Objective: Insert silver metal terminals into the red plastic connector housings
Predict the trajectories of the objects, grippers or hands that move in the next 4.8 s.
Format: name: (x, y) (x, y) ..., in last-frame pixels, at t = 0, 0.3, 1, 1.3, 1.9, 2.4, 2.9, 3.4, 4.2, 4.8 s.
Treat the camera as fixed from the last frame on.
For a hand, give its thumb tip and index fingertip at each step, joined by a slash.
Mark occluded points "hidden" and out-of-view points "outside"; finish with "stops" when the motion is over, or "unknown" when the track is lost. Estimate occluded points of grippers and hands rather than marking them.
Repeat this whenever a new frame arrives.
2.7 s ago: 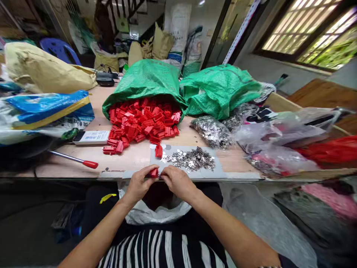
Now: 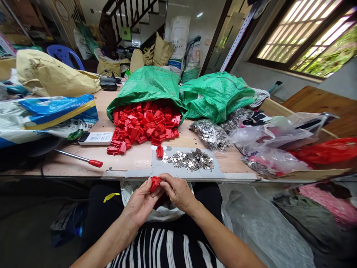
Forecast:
red plastic connector housing: (160, 152) (160, 152) (157, 159) (154, 181) (153, 183) (151, 179) (152, 180) (155, 182) (161, 191) (159, 189)
thin metal pick tool: hidden (161, 171) hidden hidden hidden hidden (162, 176) (167, 175) (171, 181) (172, 183)
left hand: (151, 179)/(155, 178) (152, 180)/(152, 182) (156, 184)/(149, 170) (158, 187)/(158, 175) (153, 181)/(153, 174) (153, 184)/(151, 174) (156, 184)/(154, 173) (157, 187)/(156, 175) (163, 196)/(165, 185) (160, 193)/(160, 183)
right hand: (161, 182)/(157, 180) (164, 172)/(160, 172) (160, 164)/(161, 165) (154, 188)/(157, 190) (168, 161)/(167, 159) (168, 158)/(166, 157) (161, 178)/(161, 179) (164, 177)/(164, 178) (167, 190)/(169, 187) (168, 189)/(166, 186)

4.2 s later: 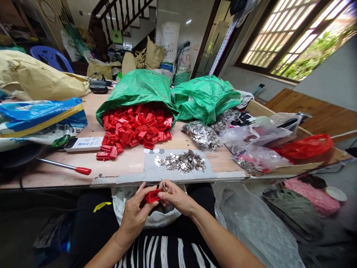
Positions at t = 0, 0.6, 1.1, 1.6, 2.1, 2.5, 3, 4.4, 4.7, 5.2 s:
red plastic connector housing: (153, 196) (151, 193) (149, 189) (149, 189) (148, 187) (149, 186) (151, 187) (150, 176) (150, 173) (152, 172)
thin metal pick tool: (163, 185) (165, 186) hidden hidden hidden hidden hidden (163, 173) (161, 177) (158, 176)
left hand: (155, 201)/(158, 189) (153, 197)/(152, 187) (152, 192)/(151, 184) (152, 192)/(150, 184) (148, 189)/(145, 176) (147, 186)/(147, 175) (151, 186)/(151, 174) (154, 181)/(151, 170) (154, 177)/(155, 169) (154, 177)/(156, 168)
right hand: (159, 194)/(161, 191) (160, 193)/(159, 190) (168, 169)/(168, 169) (162, 174)/(160, 174) (158, 185)/(158, 187) (157, 188)/(158, 191) (158, 194)/(154, 197) (167, 178)/(159, 172) (163, 178)/(159, 176) (162, 177)/(158, 177)

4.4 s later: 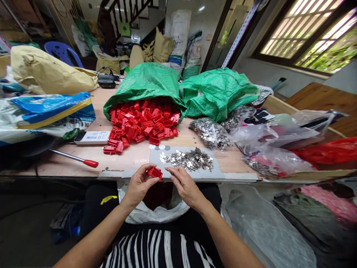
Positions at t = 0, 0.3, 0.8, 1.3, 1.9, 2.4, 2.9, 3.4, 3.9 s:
red plastic connector housing: (155, 173) (155, 170) (157, 169) (156, 168) (155, 178) (159, 183) (159, 185) (161, 187) hidden
thin metal pick tool: (168, 170) (166, 174) (163, 173) (162, 174) (163, 176) hidden hidden hidden hidden
left hand: (159, 178)/(156, 166) (159, 174)/(160, 166) (159, 174)/(161, 165) (159, 173)/(162, 165) (156, 174)/(155, 176) (156, 178)/(157, 179) (155, 180)/(160, 180) (158, 181)/(161, 182) (156, 189)/(156, 183)
right hand: (172, 176)/(165, 170) (168, 176)/(164, 173) (167, 175)/(163, 174) (165, 175)/(162, 175) (165, 185)/(158, 174) (167, 182)/(159, 182) (166, 189)/(159, 182) (168, 185)/(161, 184) (192, 173)/(189, 171)

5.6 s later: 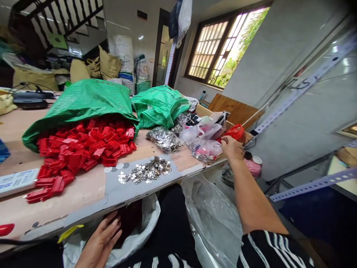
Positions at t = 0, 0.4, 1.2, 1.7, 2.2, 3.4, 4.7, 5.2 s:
red plastic connector housing: (108, 161) (108, 161) (108, 168) (106, 221) (112, 217) (113, 218) (121, 225) (116, 218)
left hand: (117, 221)/(116, 212) (118, 219)/(117, 212) (114, 214)/(110, 208) (118, 221)/(114, 208) (115, 216)/(115, 206) (118, 220)/(116, 205) (127, 229)/(127, 214) (120, 221)/(118, 210)
right hand: (221, 138)/(218, 139) (169, 154)/(167, 154) (114, 172)/(114, 172) (113, 219)/(112, 221) (153, 179)/(151, 179) (125, 208)/(119, 212) (128, 222)/(134, 212) (136, 191)/(135, 188)

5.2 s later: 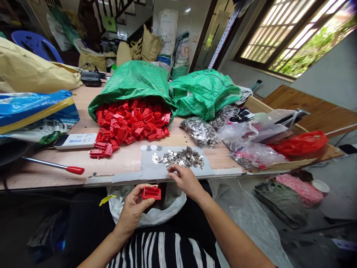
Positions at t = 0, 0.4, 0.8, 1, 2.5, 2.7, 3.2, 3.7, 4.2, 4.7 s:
red plastic connector housing: (152, 194) (150, 192) (147, 183) (147, 181) (147, 173) (147, 173) (148, 175) (145, 179) (149, 185) (148, 193)
left hand: (154, 197)/(152, 187) (152, 195)/(151, 187) (148, 185)/(147, 175) (146, 182)/(145, 169) (152, 178)/(151, 166) (151, 178)/(153, 167) (152, 179)/(153, 170) (150, 177)/(146, 172) (145, 178)/(147, 180) (153, 194)/(151, 190)
right hand: (168, 175)/(168, 173) (170, 167)/(169, 168) (171, 164)/(168, 163) (164, 170)/(163, 172) (161, 179)/(157, 177) (160, 179)/(155, 178) (158, 178)/(155, 179) (163, 181)/(156, 174) (156, 184)/(151, 181) (161, 166)/(157, 164)

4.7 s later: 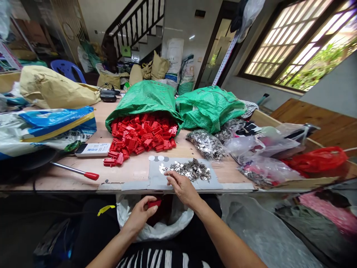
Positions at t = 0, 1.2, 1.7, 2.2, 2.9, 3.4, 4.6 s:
red plastic connector housing: hidden (149, 194) (160, 202) (158, 196) (163, 192) (161, 196) (165, 207)
thin metal pick tool: hidden (156, 197) hidden hidden (174, 191) hidden (175, 198)
left hand: (159, 205)/(157, 201) (154, 196)/(154, 189) (155, 197)/(159, 197) (158, 197)/(156, 191) (165, 198)/(164, 186) (164, 202)/(164, 189) (166, 212)/(168, 200)
right hand: (168, 177)/(164, 175) (155, 204)/(149, 200) (189, 182)/(187, 179) (187, 180)/(185, 178) (173, 193)/(171, 193) (170, 195)/(167, 197) (171, 211)/(172, 203)

